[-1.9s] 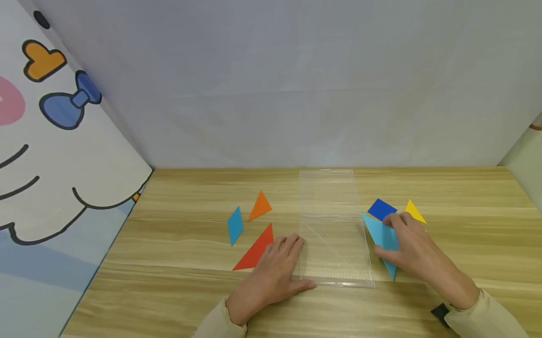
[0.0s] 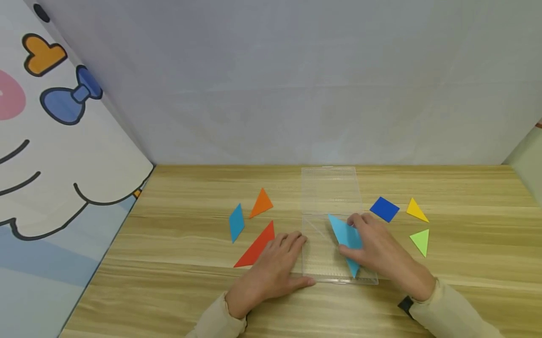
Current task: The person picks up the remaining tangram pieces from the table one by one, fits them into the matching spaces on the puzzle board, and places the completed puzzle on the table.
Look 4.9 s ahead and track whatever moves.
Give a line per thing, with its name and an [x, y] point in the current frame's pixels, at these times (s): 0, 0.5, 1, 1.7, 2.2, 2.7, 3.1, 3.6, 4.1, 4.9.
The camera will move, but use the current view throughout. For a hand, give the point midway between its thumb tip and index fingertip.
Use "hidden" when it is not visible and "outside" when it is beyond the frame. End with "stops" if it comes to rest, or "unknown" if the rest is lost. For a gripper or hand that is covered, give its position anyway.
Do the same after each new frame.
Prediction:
large light blue triangle: [348, 241] [338, 243] [331, 244] [328, 246] [324, 247] [323, 247] [324, 247] [321, 248] [317, 249] [314, 248]
right hand: [336, 233] [325, 236] [320, 235] [318, 235] [316, 234] [314, 234] [318, 243] [318, 244] [315, 243] [312, 242]

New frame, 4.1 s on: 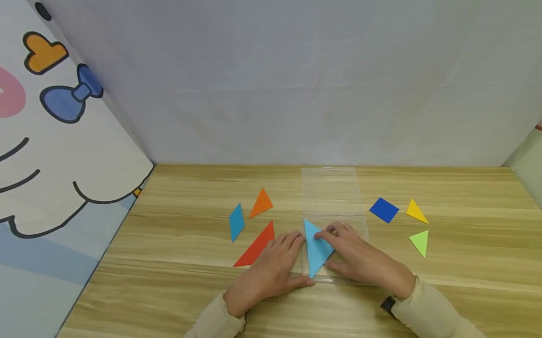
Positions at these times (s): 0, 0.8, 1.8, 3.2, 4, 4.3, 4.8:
large red triangle: [259, 247] [259, 247] [259, 247] [263, 248] [268, 248] stops
left hand: [305, 252] [306, 252] [305, 251] [269, 240] [268, 240] [269, 244] [277, 246]
right hand: [315, 244] [312, 243] [324, 244] [353, 247] stops

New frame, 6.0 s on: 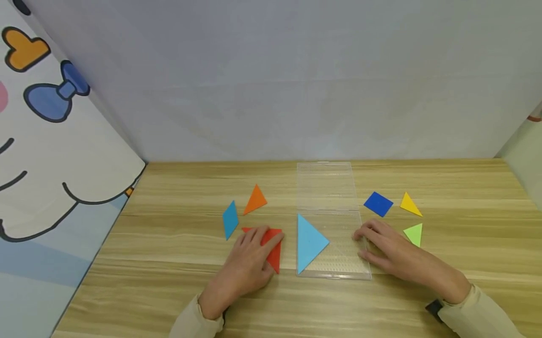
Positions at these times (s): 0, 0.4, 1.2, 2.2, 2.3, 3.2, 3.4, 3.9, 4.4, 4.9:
large red triangle: [268, 245] [270, 251] [269, 252] [267, 258] [267, 259] [266, 260] [265, 260] [268, 259] [278, 257] [290, 256]
left hand: [270, 243] [272, 243] [270, 246] [263, 253] [262, 254] [257, 256] [257, 255] [260, 253] [271, 251] [281, 252]

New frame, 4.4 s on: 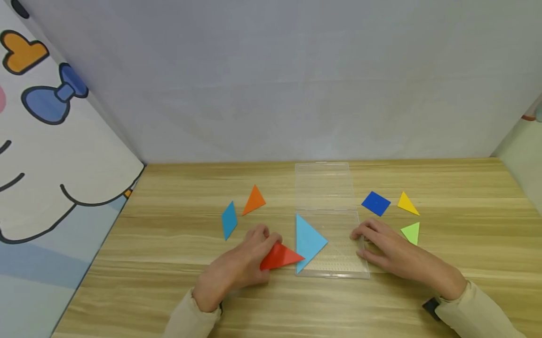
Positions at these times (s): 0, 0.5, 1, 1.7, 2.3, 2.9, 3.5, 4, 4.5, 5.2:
large red triangle: [277, 257] [289, 256] [301, 256] [313, 257] [322, 261] [331, 262] stops
left hand: [270, 251] [280, 252] [293, 251] [303, 251] [310, 253] [321, 254] [324, 256] [325, 254] [325, 257] [312, 261]

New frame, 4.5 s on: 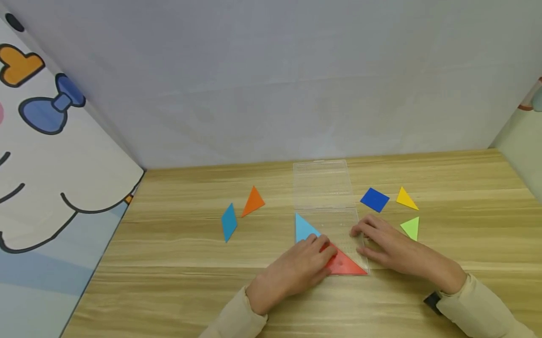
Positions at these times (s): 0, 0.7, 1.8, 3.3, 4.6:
left hand: [325, 255] [313, 260] stops
right hand: [346, 238] [347, 239] [354, 228] [370, 201] [361, 197]

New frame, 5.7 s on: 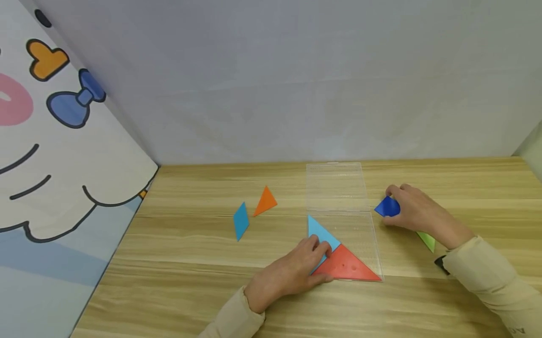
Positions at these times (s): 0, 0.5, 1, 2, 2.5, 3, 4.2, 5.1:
dark blue square: [390, 207] [391, 211] [389, 213] [373, 225] [365, 230] [360, 234] [358, 241] [360, 243]
right hand: [374, 206] [374, 213] [373, 214] [359, 225] [351, 229] [346, 233] [344, 236] [347, 240]

